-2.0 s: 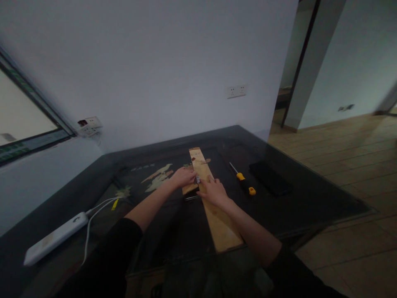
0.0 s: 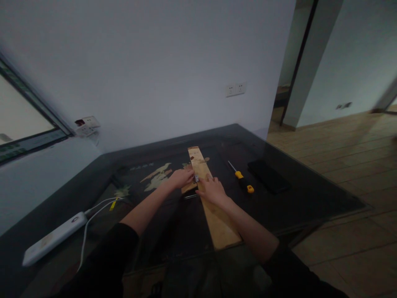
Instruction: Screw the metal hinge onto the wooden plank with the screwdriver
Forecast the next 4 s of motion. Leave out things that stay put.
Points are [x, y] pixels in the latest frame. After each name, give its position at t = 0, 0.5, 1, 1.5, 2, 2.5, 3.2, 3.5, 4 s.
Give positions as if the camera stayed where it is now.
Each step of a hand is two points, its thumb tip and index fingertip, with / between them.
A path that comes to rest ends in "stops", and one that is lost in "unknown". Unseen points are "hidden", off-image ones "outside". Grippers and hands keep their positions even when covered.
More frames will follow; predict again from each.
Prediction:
left hand: [193, 177]/[193, 176] [194, 175]/[192, 177] [192, 177]/[193, 176] [193, 176]/[193, 175] [194, 175]/[193, 176] [192, 172]/[190, 173] [151, 190]/[151, 191] [153, 191]/[152, 192] [153, 191]/[152, 189]
right hand: [196, 191]/[199, 178] [197, 191]/[199, 179] [196, 190]/[200, 179] [196, 191]/[199, 179] [196, 190]/[199, 179] [196, 191]/[199, 179] [195, 191]/[197, 179] [194, 191]/[197, 180] [192, 183]/[193, 176]

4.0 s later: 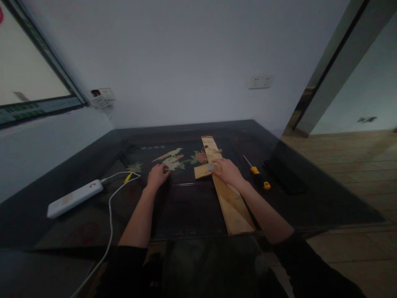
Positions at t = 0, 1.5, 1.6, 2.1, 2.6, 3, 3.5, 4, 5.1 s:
left hand: [169, 172]/[168, 169] [208, 175]/[208, 165] [208, 175]/[208, 165] [208, 174]/[208, 165] [208, 175]/[209, 165] [209, 175]/[209, 166] [208, 174]/[210, 166] [208, 175]/[208, 167] [208, 175]/[207, 168]
right hand: [212, 170]/[212, 163] [206, 170]/[207, 166] [206, 170]/[207, 166] [207, 170]/[207, 167] [210, 168]/[209, 169] [210, 168]/[209, 169] [207, 170]/[205, 166] stops

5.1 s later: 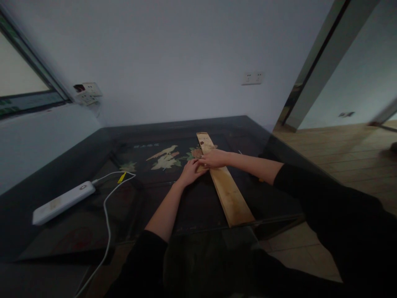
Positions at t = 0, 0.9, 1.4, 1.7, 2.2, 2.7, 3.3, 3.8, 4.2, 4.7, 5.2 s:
left hand: [205, 171]/[204, 164] [206, 172]/[204, 162] [206, 172]/[204, 162] [206, 172]/[203, 163] [206, 172]/[204, 163] [195, 165]/[197, 160] [200, 166]/[202, 162] stops

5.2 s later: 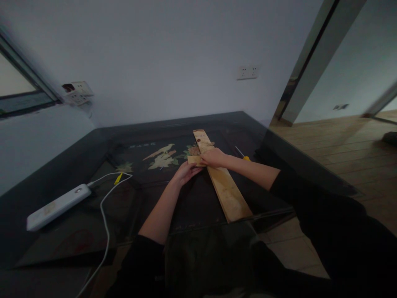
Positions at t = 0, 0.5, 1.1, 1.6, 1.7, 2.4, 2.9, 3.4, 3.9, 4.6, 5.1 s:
left hand: [198, 165]/[200, 159] [198, 165]/[199, 158] [197, 165]/[196, 158] [193, 167]/[191, 161] [197, 165]/[196, 159] [199, 161]/[201, 160] [161, 165]/[162, 164] [165, 166]/[164, 164] [162, 169]/[162, 167] [195, 159]/[196, 157] unknown
right hand: [201, 161]/[203, 159] [201, 161]/[203, 159] [203, 153]/[203, 153] [209, 153]/[210, 155] [207, 155]/[209, 158] [204, 160]/[211, 165] [209, 158]/[213, 163] [210, 158]/[212, 163] [214, 154]/[214, 158] unknown

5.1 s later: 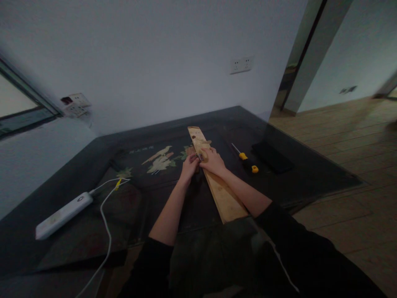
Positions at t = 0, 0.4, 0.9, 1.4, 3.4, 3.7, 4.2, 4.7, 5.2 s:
right hand: [200, 165]/[202, 150] [199, 166]/[200, 151] [199, 166]/[200, 151] [199, 167]/[199, 153] [200, 159]/[200, 160] [198, 160]/[197, 159] [199, 159]/[199, 158] stops

